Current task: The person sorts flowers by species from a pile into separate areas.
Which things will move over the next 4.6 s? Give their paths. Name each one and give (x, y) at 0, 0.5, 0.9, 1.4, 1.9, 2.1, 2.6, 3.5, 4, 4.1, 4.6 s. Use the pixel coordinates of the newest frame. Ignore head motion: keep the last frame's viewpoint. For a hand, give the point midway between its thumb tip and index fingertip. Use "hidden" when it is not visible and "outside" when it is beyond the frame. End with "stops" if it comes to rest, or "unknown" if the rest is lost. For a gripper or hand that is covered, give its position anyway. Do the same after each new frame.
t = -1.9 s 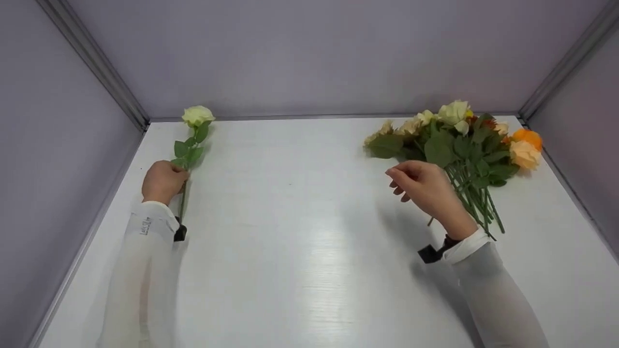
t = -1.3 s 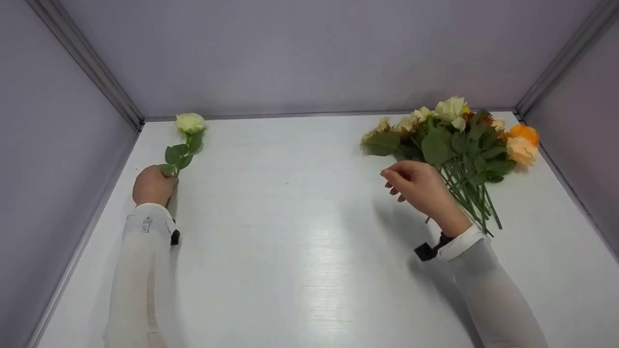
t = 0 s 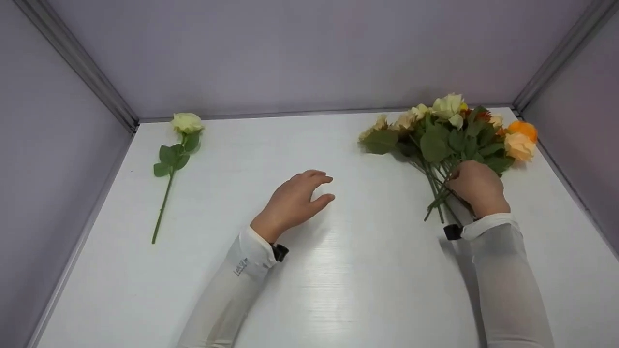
beige flower with dark stem: (442, 154) (443, 152) (423, 146) (334, 165) (333, 167) (327, 167) (261, 158) (251, 161) stops
left hand: (334, 188) (334, 190) (334, 185) (341, 177) (340, 179) (332, 175) (263, 160) (250, 164) (266, 145) (270, 146) (328, 177)
right hand: (450, 186) (459, 181) (425, 163) (348, 194) (343, 198) (345, 194) (359, 179) (357, 184) (373, 174) (376, 173) (476, 154)

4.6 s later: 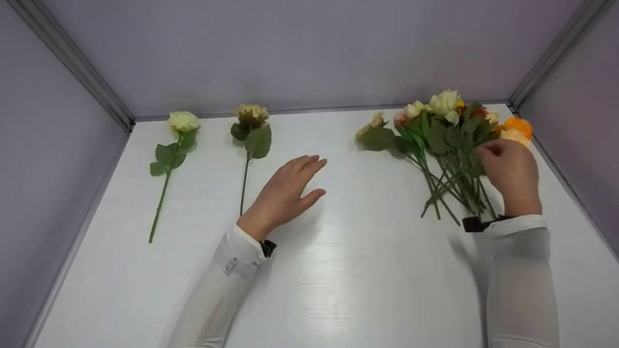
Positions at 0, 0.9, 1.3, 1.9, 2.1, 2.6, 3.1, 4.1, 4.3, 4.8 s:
pale green-white rose: (465, 147) (466, 148) (448, 142) (417, 132) (372, 127) (320, 154) (321, 157) (186, 143) (171, 155) (175, 168)
left hand: (324, 175) (331, 194) (332, 196) (332, 186) (336, 183) (332, 179) (332, 180) (187, 157) (167, 167) (174, 176)
right hand: (472, 150) (484, 189) unknown

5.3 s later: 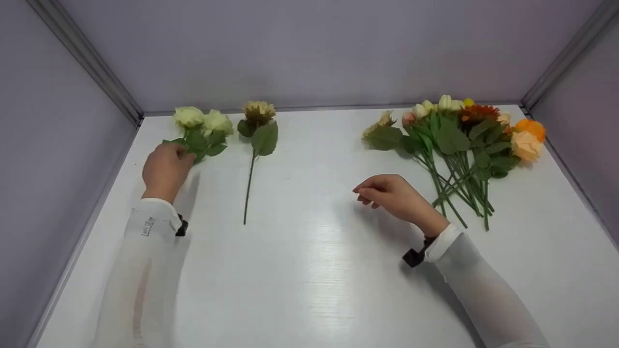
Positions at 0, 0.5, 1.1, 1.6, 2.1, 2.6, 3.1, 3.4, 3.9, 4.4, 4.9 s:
peach rose: (498, 165) (498, 165) (498, 165) (495, 156) (494, 154) (497, 138) (431, 130) (383, 138) (359, 147) (332, 163) (334, 163)
left hand: (196, 154) (305, 159) (371, 200) (370, 205) (371, 207) (372, 208) (367, 200) (353, 182) (340, 164) (333, 154) (334, 158)
right hand: (359, 190) (388, 172) (466, 155) (463, 179) (471, 170) (493, 142) (434, 141) (389, 158) (363, 174) (346, 189) (343, 190)

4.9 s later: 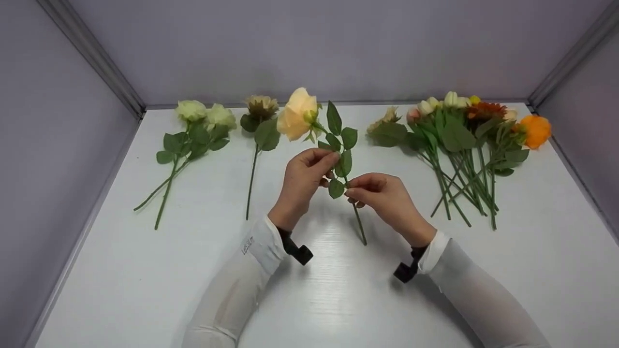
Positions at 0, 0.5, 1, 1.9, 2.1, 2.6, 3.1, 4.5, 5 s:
peach rose: (341, 160) (289, 135) (196, 146) (199, 151) (198, 157) stops
bright orange flower: (503, 155) (503, 155) (503, 155) (503, 155) (503, 155) (503, 155) (503, 155) (508, 144) (516, 137)
left hand: (339, 154) (287, 127) (201, 133) (198, 141) (208, 126) (311, 150) (370, 185) (381, 213) (377, 207)
right hand: (347, 187) (356, 175) (360, 172) (367, 168) (369, 168) (395, 156) (477, 148) (494, 153) (496, 143)

